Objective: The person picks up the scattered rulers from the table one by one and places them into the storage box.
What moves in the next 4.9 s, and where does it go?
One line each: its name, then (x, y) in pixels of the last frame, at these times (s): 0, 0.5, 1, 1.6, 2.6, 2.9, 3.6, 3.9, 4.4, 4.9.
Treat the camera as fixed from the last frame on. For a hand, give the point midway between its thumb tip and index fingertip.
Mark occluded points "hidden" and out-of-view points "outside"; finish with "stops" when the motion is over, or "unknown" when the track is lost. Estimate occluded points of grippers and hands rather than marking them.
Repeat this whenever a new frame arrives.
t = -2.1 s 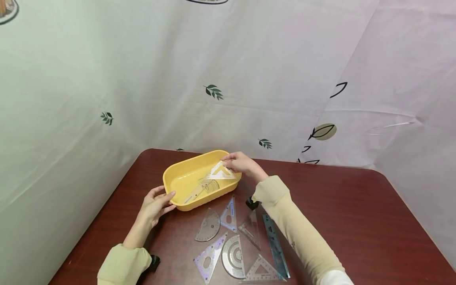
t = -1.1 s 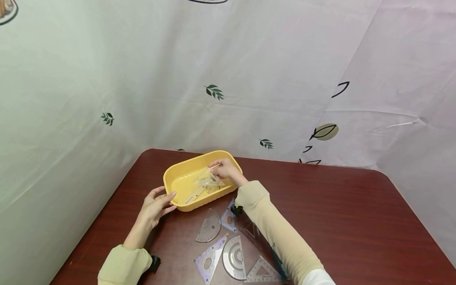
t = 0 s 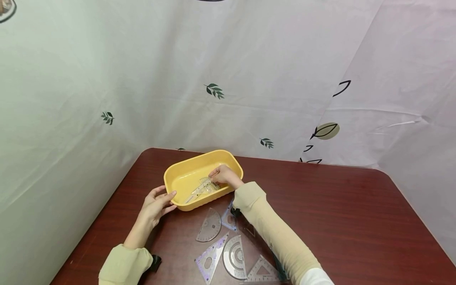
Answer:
right hand: (205, 180) (206, 175) (206, 170) (208, 171) (225, 186) (232, 196) (239, 224) (238, 239) (235, 251) (234, 255)

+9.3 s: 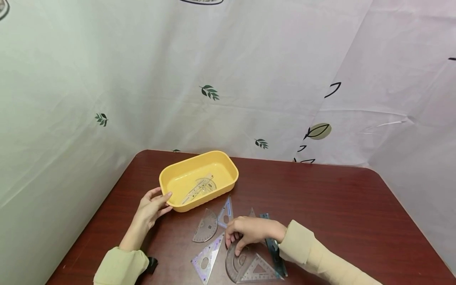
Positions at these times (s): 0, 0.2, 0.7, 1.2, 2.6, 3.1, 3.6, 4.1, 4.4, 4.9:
large clear protractor: (236, 262) (235, 262) (231, 257) (228, 242) (203, 190) (199, 180) (203, 185) stops
right hand: (229, 256) (228, 254) (226, 247) (222, 234) (200, 182) (199, 173) (203, 177) (203, 183) (203, 184) (203, 179)

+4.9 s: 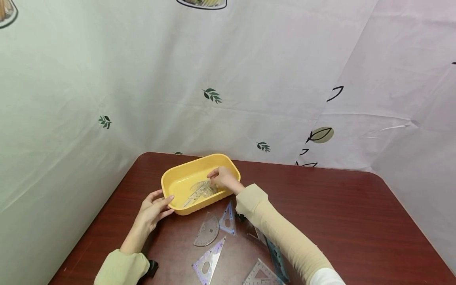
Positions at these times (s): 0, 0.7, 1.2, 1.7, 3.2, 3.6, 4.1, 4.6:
right hand: (205, 182) (213, 169) (223, 176) (226, 185) (228, 206) (229, 207) stops

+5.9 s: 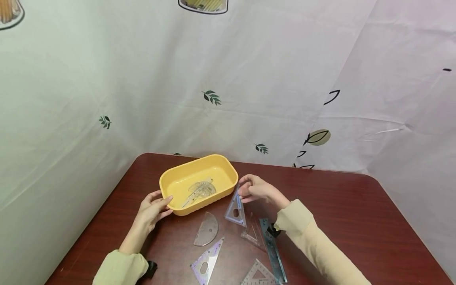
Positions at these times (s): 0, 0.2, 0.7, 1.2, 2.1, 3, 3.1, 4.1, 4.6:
small blue-violet set square: (236, 211) (230, 207) (212, 194) (201, 187) (201, 190) stops
right hand: (236, 189) (230, 185) (216, 174) (204, 170) (204, 180) (201, 182) (200, 180) (197, 178) (198, 190)

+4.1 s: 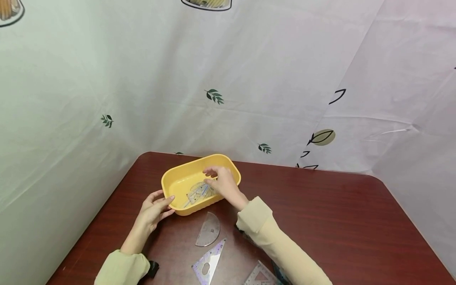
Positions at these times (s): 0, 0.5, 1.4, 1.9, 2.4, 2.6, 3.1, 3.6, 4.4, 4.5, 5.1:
right hand: (199, 177) (200, 190) (206, 221) (204, 226) (205, 228) stops

